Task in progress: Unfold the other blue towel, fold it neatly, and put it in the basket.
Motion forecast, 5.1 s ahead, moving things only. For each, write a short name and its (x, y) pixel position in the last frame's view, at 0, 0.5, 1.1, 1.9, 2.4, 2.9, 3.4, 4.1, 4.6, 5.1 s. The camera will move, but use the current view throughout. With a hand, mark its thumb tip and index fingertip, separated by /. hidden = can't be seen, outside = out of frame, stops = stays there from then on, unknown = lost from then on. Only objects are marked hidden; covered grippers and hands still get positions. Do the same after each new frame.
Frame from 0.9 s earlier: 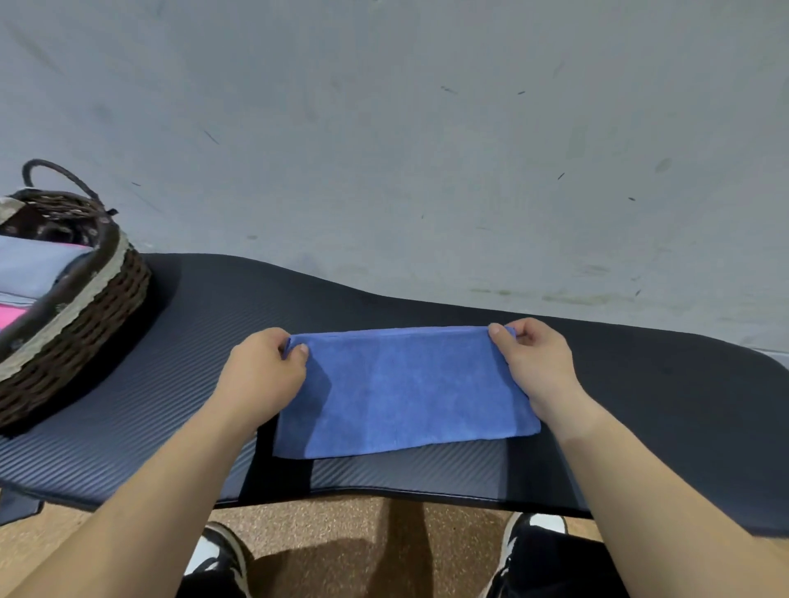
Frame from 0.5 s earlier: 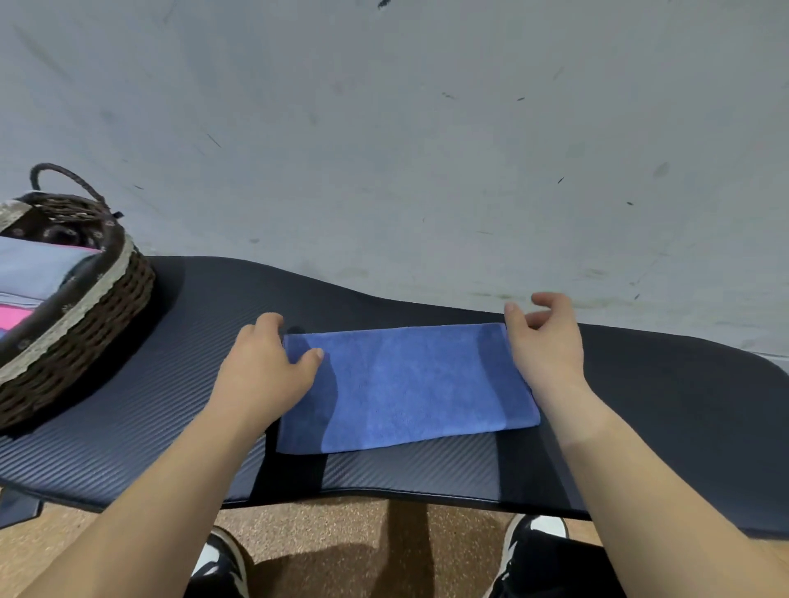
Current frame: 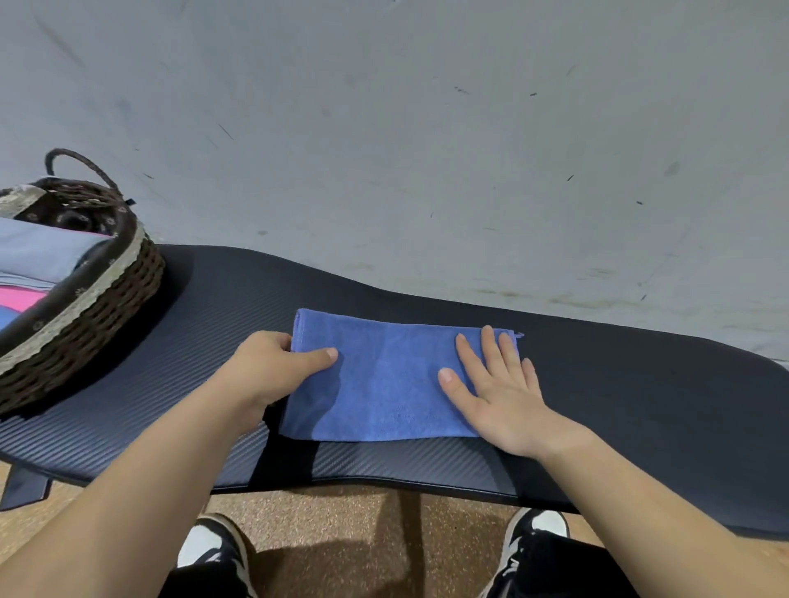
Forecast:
blue towel: (392, 379) (392, 400) (432, 404) (431, 405) (456, 406) (471, 412) (426, 388) (122, 344) outside outside
left hand: (335, 358)/(324, 363) (364, 318)/(345, 321) (476, 403)/(463, 368) (421, 381)/(392, 382) (472, 375)/(452, 353) (491, 415)/(466, 371) (432, 394)/(446, 357) (66, 381)/(77, 343) outside outside
right hand: (443, 372)/(459, 334) (445, 386)/(449, 351) (484, 353)/(488, 388) (440, 421)/(447, 354) (454, 432)/(457, 409) (495, 365)/(500, 380) (471, 347)/(445, 345) (151, 317)/(163, 330) outside (30, 231)/(49, 261)

